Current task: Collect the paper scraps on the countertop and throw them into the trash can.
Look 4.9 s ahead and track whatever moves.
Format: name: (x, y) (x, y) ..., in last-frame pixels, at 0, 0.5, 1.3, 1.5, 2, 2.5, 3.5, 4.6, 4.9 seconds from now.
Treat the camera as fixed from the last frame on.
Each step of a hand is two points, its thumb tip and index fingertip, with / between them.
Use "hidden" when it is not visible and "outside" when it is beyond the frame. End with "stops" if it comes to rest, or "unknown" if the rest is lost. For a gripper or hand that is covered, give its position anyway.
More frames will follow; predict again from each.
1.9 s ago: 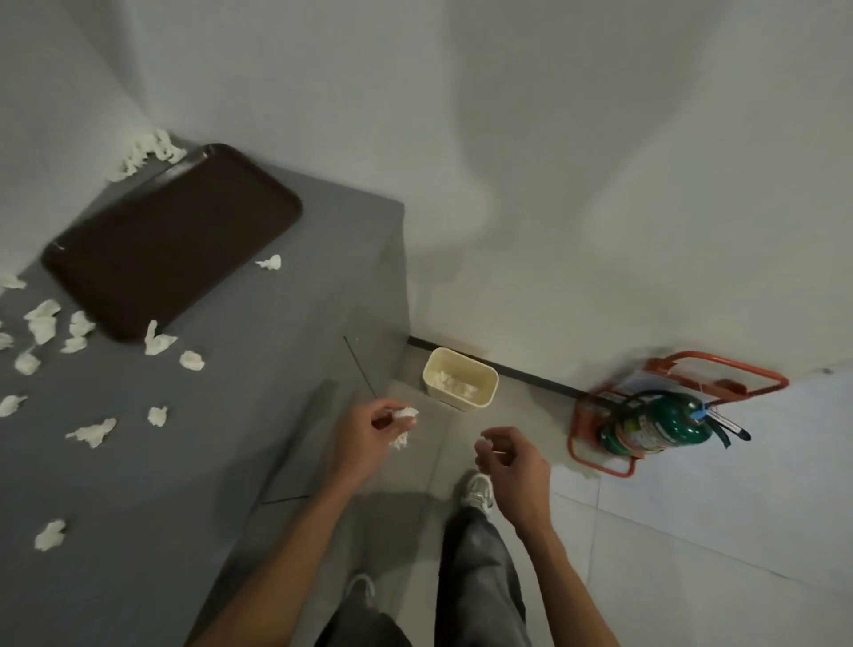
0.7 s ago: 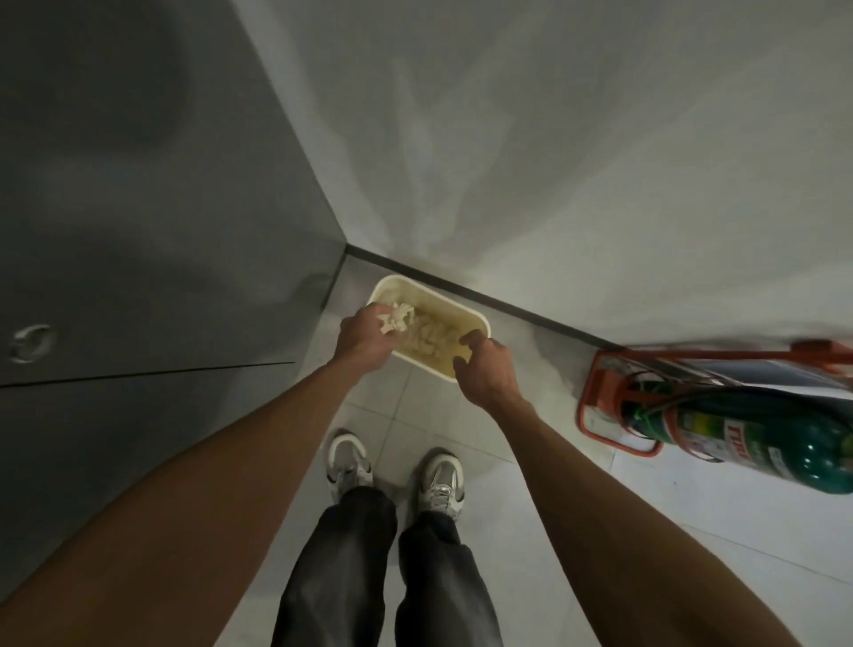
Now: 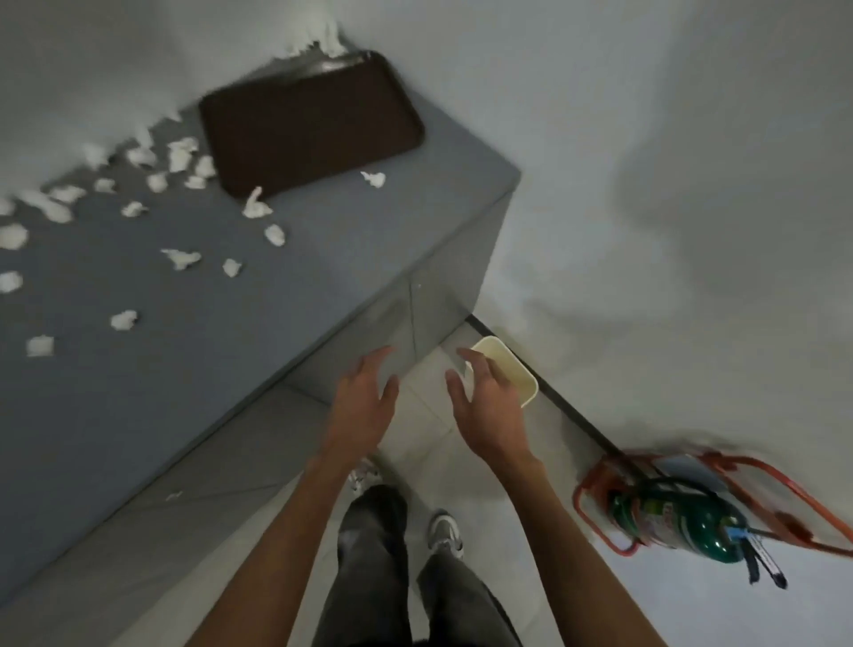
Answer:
left hand: (393, 379)/(388, 351) outside outside outside outside outside outside outside outside
right hand: (452, 372)/(459, 352) (27, 632)/(83, 513) outside outside outside outside outside outside outside

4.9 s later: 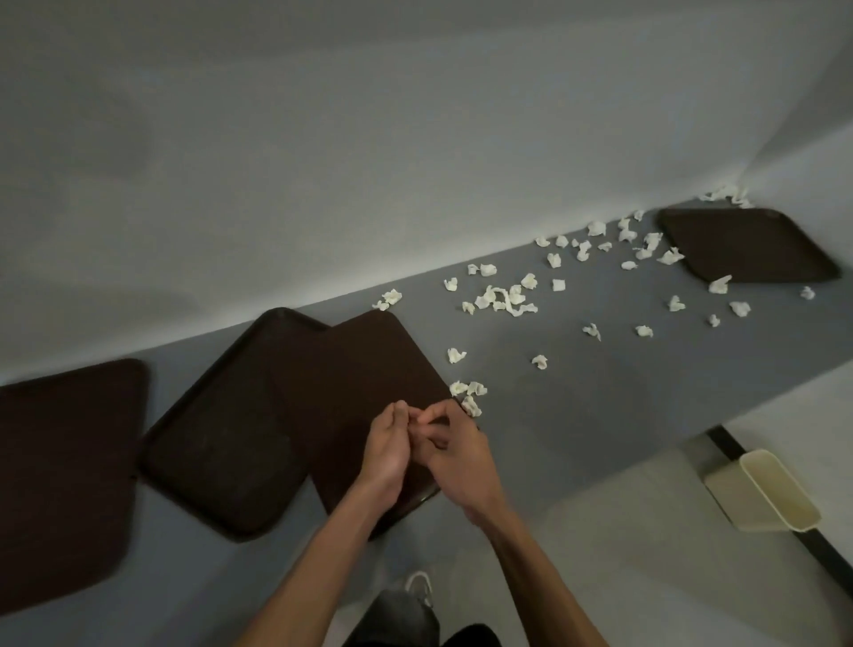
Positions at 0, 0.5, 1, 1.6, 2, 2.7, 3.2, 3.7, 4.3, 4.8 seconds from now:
crumpled white paper scrap: hidden hidden (390, 390) (535, 359) (708, 402) outside outside (795, 492) hidden hidden
crumpled white paper scrap: (456, 355) (449, 354) (521, 363) (630, 378) (790, 422) outside outside (817, 518) hidden hidden
left hand: (403, 405)/(426, 422) (370, 384)/(385, 380) (392, 387)/(411, 384) (556, 354)/(562, 373) (749, 402)/(759, 401) outside outside (815, 490)/(807, 489) (839, 471)/(815, 456) outside
right hand: (419, 440)/(421, 427) (458, 358)/(444, 346) (480, 363)/(470, 358) (645, 379)/(643, 367) (832, 425)/(829, 411) outside outside (837, 511)/(831, 509) outside outside

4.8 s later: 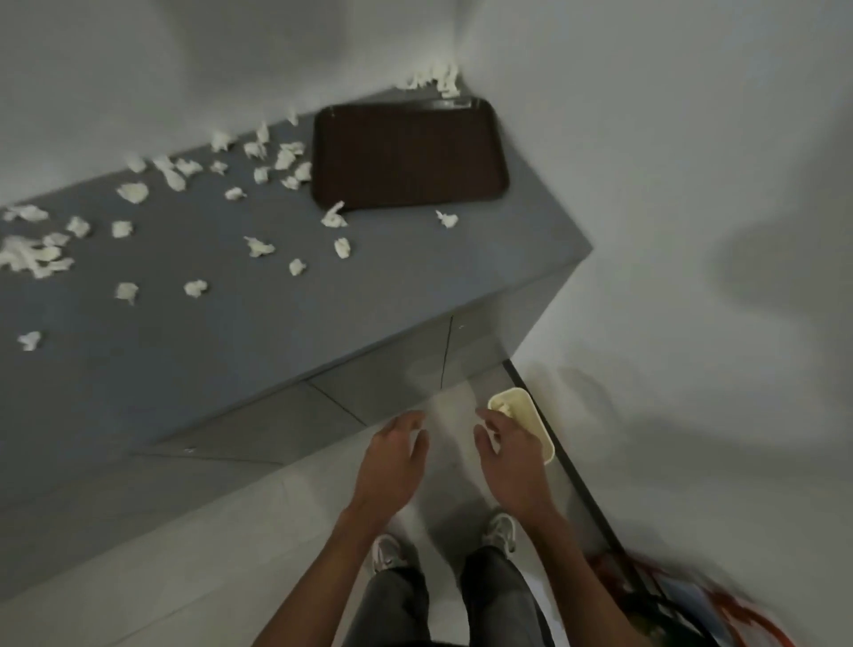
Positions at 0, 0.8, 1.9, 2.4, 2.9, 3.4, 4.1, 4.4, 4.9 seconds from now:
crumpled white paper scrap: (333, 216) (333, 216) (346, 219) (341, 209) (395, 281) (487, 371) (519, 426) hidden hidden
crumpled white paper scrap: (446, 219) (446, 219) (440, 230) (459, 239) (504, 304) (608, 394) (548, 445) (524, 447) hidden
left hand: (424, 431)/(425, 415) (312, 335)/(318, 328) (340, 226)/(347, 216) (340, 206)/(342, 196) (396, 278)/(399, 277) (500, 372)/(498, 363) (523, 427)/(520, 424) (516, 424)/(516, 416) (510, 422)/(508, 404)
right hand: (478, 426)/(477, 410) (423, 321)/(421, 293) (460, 237)/(448, 234) (463, 242)/(456, 241) (510, 306)/(501, 299) (604, 403)/(602, 387) (552, 452)/(545, 446) (532, 450)/(524, 446) (536, 440)/(533, 428)

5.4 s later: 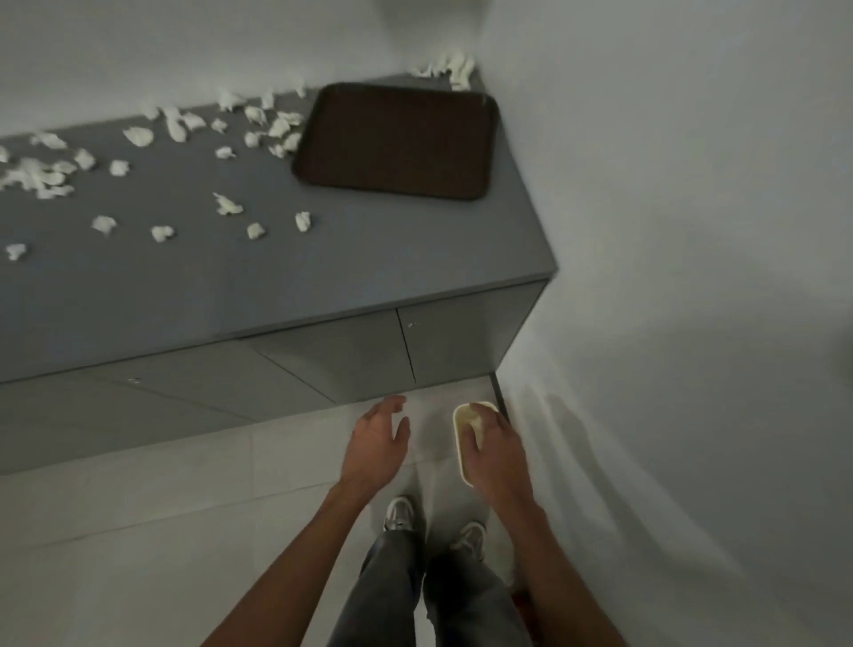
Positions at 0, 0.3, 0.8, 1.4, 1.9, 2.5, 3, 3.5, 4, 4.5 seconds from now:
crumpled white paper scrap: (255, 231) (255, 231) (255, 231) (261, 229) (294, 258) (338, 299) (441, 418) (456, 444) (471, 431) hidden
crumpled white paper scrap: (303, 221) (303, 221) (303, 221) hidden hidden (395, 295) (511, 426) (498, 467) (482, 463) hidden
left hand: (403, 421)/(403, 401) (344, 407)/(346, 394) (241, 302)/(245, 286) (233, 230)/(253, 208) (242, 252)/(258, 244) (332, 294)/(334, 286) (447, 418)/(450, 409) (460, 444)/(461, 439) (473, 437)/(474, 424) (439, 434)/(439, 415)
right hand: (468, 428)/(472, 408) (444, 395)/(448, 371) (330, 296)/(343, 271) (293, 222)/(283, 199) (310, 249)/(305, 241) (390, 293)/(391, 287) (509, 429)/(511, 421) (498, 468)/(497, 461) (486, 464)/(488, 455) (483, 440)/(490, 428)

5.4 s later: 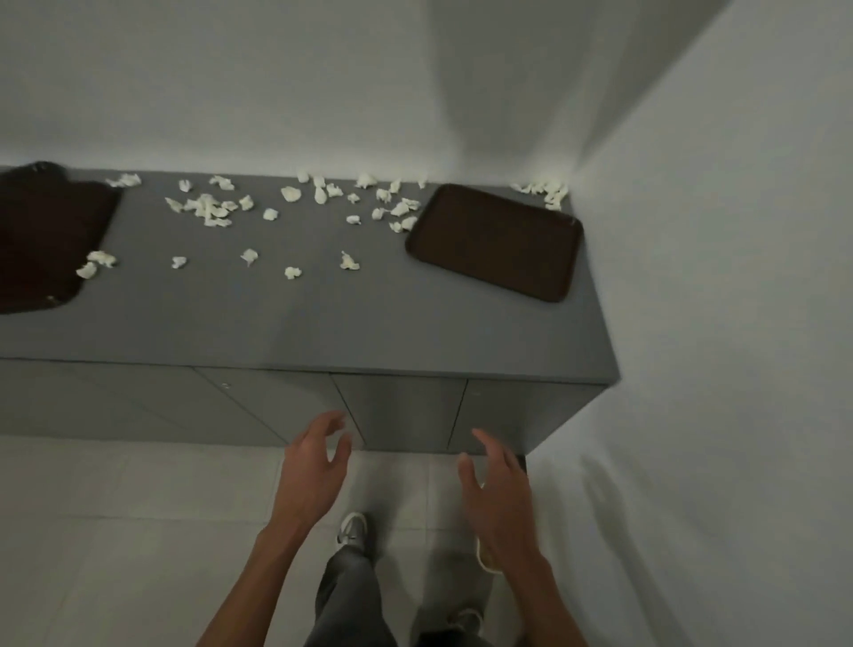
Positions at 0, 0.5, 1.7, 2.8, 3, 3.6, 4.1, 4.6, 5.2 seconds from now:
crumpled white paper scrap: (292, 272) (292, 272) hidden (486, 439) (505, 477) (502, 511) hidden hidden hidden
crumpled white paper scrap: (349, 261) (349, 261) (357, 295) (546, 464) (556, 510) (515, 543) hidden hidden hidden
left hand: (345, 435)/(344, 416) (274, 323)/(276, 316) (284, 285)/(304, 273) (490, 439)/(496, 431) (510, 479)/(515, 471) (505, 512)/(503, 509) (497, 504)/(499, 493) (475, 481)/(479, 464) (335, 431)/(337, 413)
right hand: (466, 457)/(476, 429) (364, 342)/(373, 323) (361, 297)/(357, 299) (548, 464)/(547, 458) (557, 513)/(554, 507) (515, 544)/(518, 540) (515, 538)/(518, 532) (532, 492)/(534, 481) (420, 412)/(422, 400)

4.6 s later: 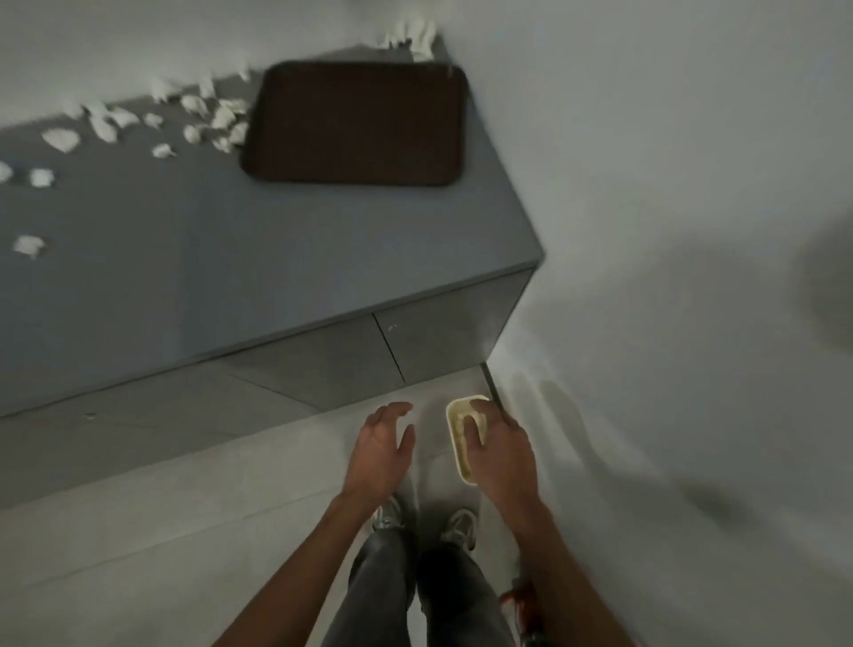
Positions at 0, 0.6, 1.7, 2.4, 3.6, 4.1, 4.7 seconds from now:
crumpled white paper scrap: (28, 245) (28, 245) (20, 250) (76, 303) (296, 374) (480, 444) (486, 460)
crumpled white paper scrap: outside outside outside hidden (192, 355) (421, 421) (467, 427)
left hand: (408, 428)/(409, 408) (181, 450)/(172, 428) outside outside (183, 364)/(184, 348) (427, 421)/(430, 416) (467, 428)/(469, 422)
right hand: (471, 421)/(473, 406) (286, 388)/(288, 370) outside (58, 322)/(40, 309) (258, 378)/(262, 370) (475, 447)/(475, 441) (484, 461)/(486, 453)

